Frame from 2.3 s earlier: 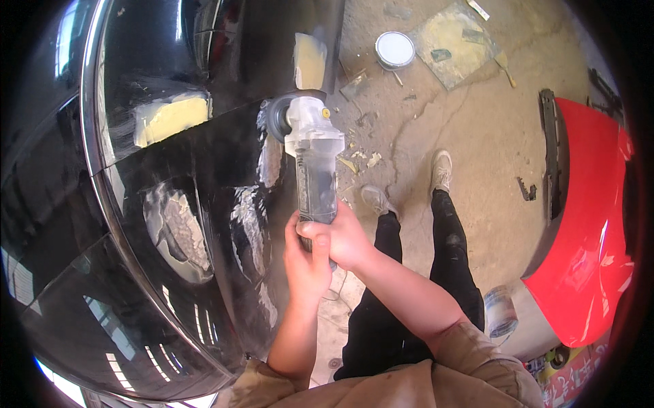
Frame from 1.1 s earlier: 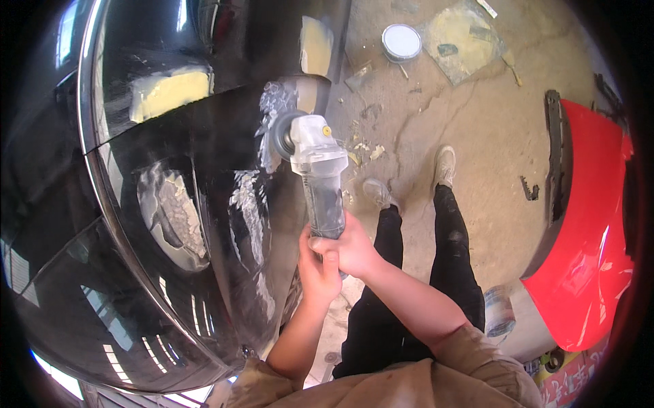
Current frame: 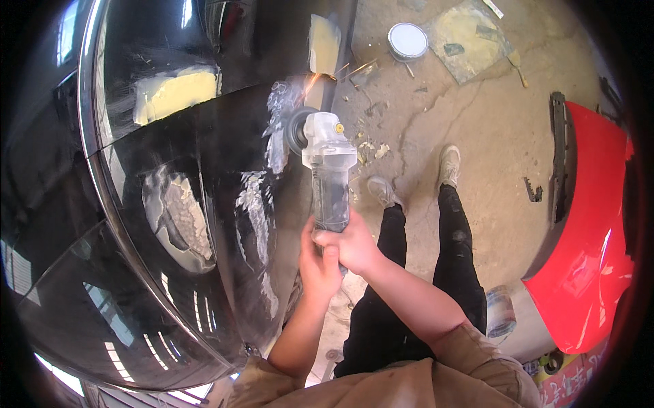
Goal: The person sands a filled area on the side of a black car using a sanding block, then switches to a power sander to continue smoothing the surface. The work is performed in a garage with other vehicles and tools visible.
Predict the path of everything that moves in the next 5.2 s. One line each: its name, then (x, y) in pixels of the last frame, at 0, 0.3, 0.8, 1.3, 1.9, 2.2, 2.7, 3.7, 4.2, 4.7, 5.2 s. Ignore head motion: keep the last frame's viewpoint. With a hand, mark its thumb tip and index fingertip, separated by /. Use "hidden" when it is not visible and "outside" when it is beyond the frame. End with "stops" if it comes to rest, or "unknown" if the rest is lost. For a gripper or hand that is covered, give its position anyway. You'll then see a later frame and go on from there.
grey and white angle grinder: (328, 169) (328, 175) hidden hidden (447, 296) (443, 344) (411, 277) (334, 169) (335, 166) (336, 163) (326, 185)
left hand: (335, 251)/(316, 220) (340, 254)/(318, 222) (428, 258)/(417, 236) (426, 303)/(403, 263) (447, 331)/(432, 288) (449, 364)/(441, 339) (423, 335)/(412, 308) (342, 244)/(316, 209) (340, 244)/(319, 212) (342, 243)/(321, 211) (345, 257)/(321, 223)
right hand: (318, 241)/(321, 218) (320, 243)/(325, 218) (436, 232)/(423, 225) (469, 244)/(456, 254) (430, 310)/(422, 312) (447, 345)/(429, 342) (398, 306)/(399, 298) (315, 201)/(318, 193) (313, 198)/(320, 187) (312, 199)/(322, 187) (308, 217)/(320, 200)

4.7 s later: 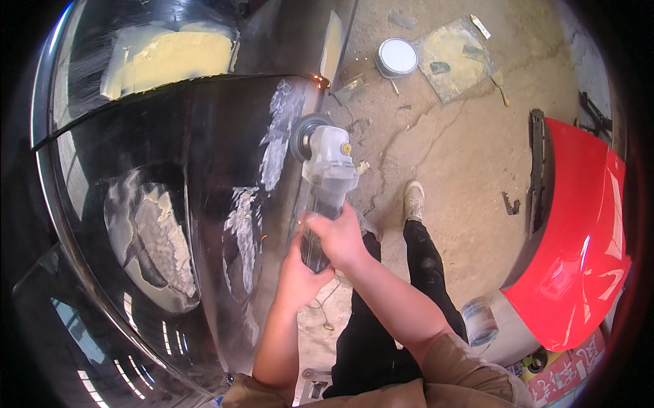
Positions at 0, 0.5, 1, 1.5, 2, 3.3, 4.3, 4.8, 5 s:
grey and white angle grinder: (328, 181) (317, 205) (301, 242) (302, 233) (304, 229) (289, 256) (286, 250) (298, 242) (310, 274)
left hand: (334, 268)/(310, 233) (338, 283)/(309, 246) (333, 313)/(310, 284) (326, 312)/(301, 279) (323, 310)/(299, 278) (320, 324)/(300, 296) (317, 324)/(294, 292) (321, 323)/(294, 287) (332, 353)/(299, 311)
right hand: (304, 220)/(313, 207) (300, 240)/(310, 221) (287, 287)/(302, 256) (281, 280)/(294, 250) (282, 276)/(297, 251) (278, 296)/(297, 267) (269, 297)/(288, 260) (278, 290)/(292, 261) (284, 338)/(300, 295)

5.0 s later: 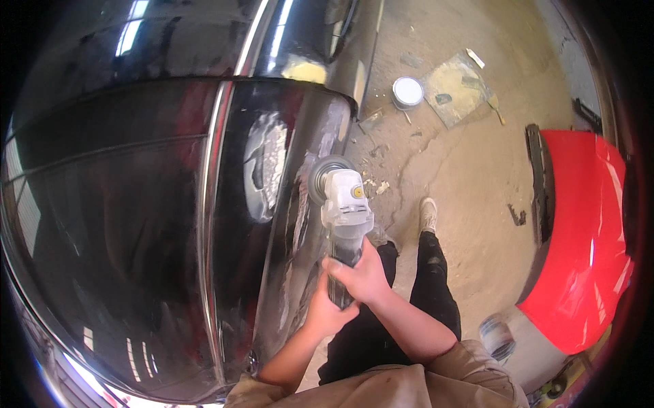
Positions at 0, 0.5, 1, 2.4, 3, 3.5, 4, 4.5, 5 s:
grey and white angle grinder: (345, 222) (323, 236) (324, 233) (326, 218) (331, 203) (328, 181) (344, 193) (330, 211) (335, 244)
left hand: (358, 301)/(333, 263) (353, 315)/(330, 280) (349, 316)/(330, 279) (360, 292)/(335, 259) (373, 283)/(341, 248) (375, 273)/(345, 248) (379, 271)/(352, 245) (383, 288)/(347, 258) (385, 306)/(350, 277)
right hand: (325, 262)/(337, 238) (302, 284)/(313, 255) (301, 281)/(314, 253) (306, 257)/(321, 229) (315, 251)/(324, 222) (315, 241)/(322, 215) (324, 231)/(330, 209) (321, 266)/(329, 237) (324, 290)/(330, 261)

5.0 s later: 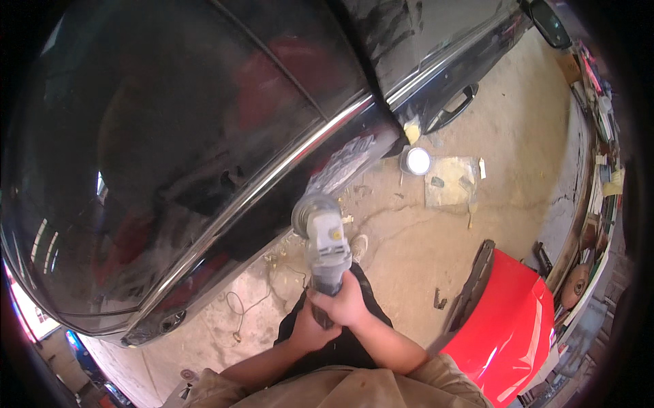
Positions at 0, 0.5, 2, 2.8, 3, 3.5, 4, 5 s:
grey and white angle grinder: (328, 255) (325, 261) (321, 252) (302, 253) (308, 242) (317, 240) (325, 239) (350, 230)
left hand: (341, 321)/(320, 286) (332, 326)/(317, 296) (314, 323)/(300, 297) (305, 321)/(293, 289) (305, 316)/(295, 282) (308, 310)/(303, 279) (323, 304)/(316, 270) (329, 301)/(325, 265)
right hand: (309, 289)/(321, 267) (303, 292)/(315, 273) (293, 289)/(305, 270) (284, 287)/(297, 267) (289, 280)/(301, 260) (300, 274)/(314, 252) (310, 265)/(325, 241) (328, 255)/(341, 240)

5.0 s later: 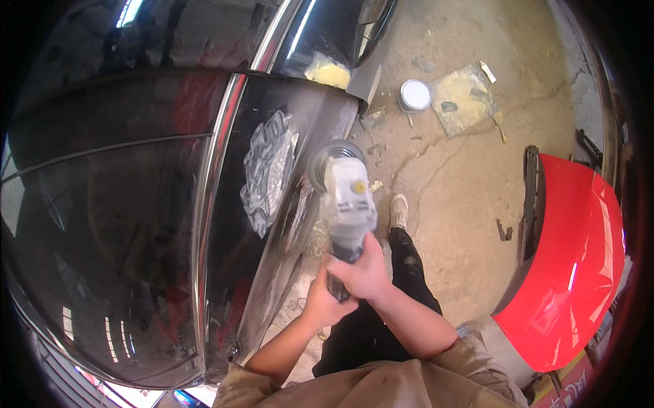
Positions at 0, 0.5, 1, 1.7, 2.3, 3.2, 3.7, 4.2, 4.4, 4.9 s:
grey and white angle grinder: (346, 214) (332, 211) (335, 189) (339, 191) (347, 190) (340, 187) (317, 248) (322, 241) (318, 237) (322, 228)
left hand: (356, 297)/(338, 260) (351, 294)/(335, 258) (352, 284)/(332, 249) (355, 285)/(336, 248) (359, 283)/(343, 249) (352, 279)/(334, 244) (349, 314)/(329, 285) (343, 314)/(327, 285) (337, 311)/(322, 280) (339, 309)/(325, 277)
right hand: (323, 257)/(338, 230) (314, 255)/(332, 222) (313, 243)/(331, 211) (316, 243)/(334, 215) (323, 237)/(337, 211) (313, 233)/(331, 204) (305, 291)/(317, 256) (306, 287)/(320, 257) (301, 282)/(316, 251) (302, 275)/(320, 247)

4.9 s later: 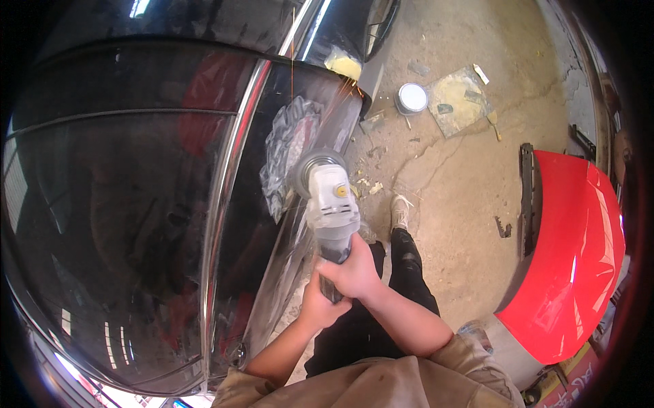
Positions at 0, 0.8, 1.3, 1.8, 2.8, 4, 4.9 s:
grey and white angle grinder: (332, 218) (322, 257) (378, 243) (424, 246) (321, 266) (329, 249) (327, 250)
left hand: (350, 300)/(336, 269) (353, 322)/(339, 294) (385, 309)/(370, 286) (440, 303)/(419, 288) (335, 319)/(317, 300) (335, 308)/(319, 289) (340, 306)/(326, 286)
right hand: (315, 263)/(331, 236) (314, 295)/(325, 264) (362, 272)/(368, 257) (419, 268)/(416, 260) (312, 289)/(314, 278) (315, 271)/(319, 261) (315, 272)/(321, 259)

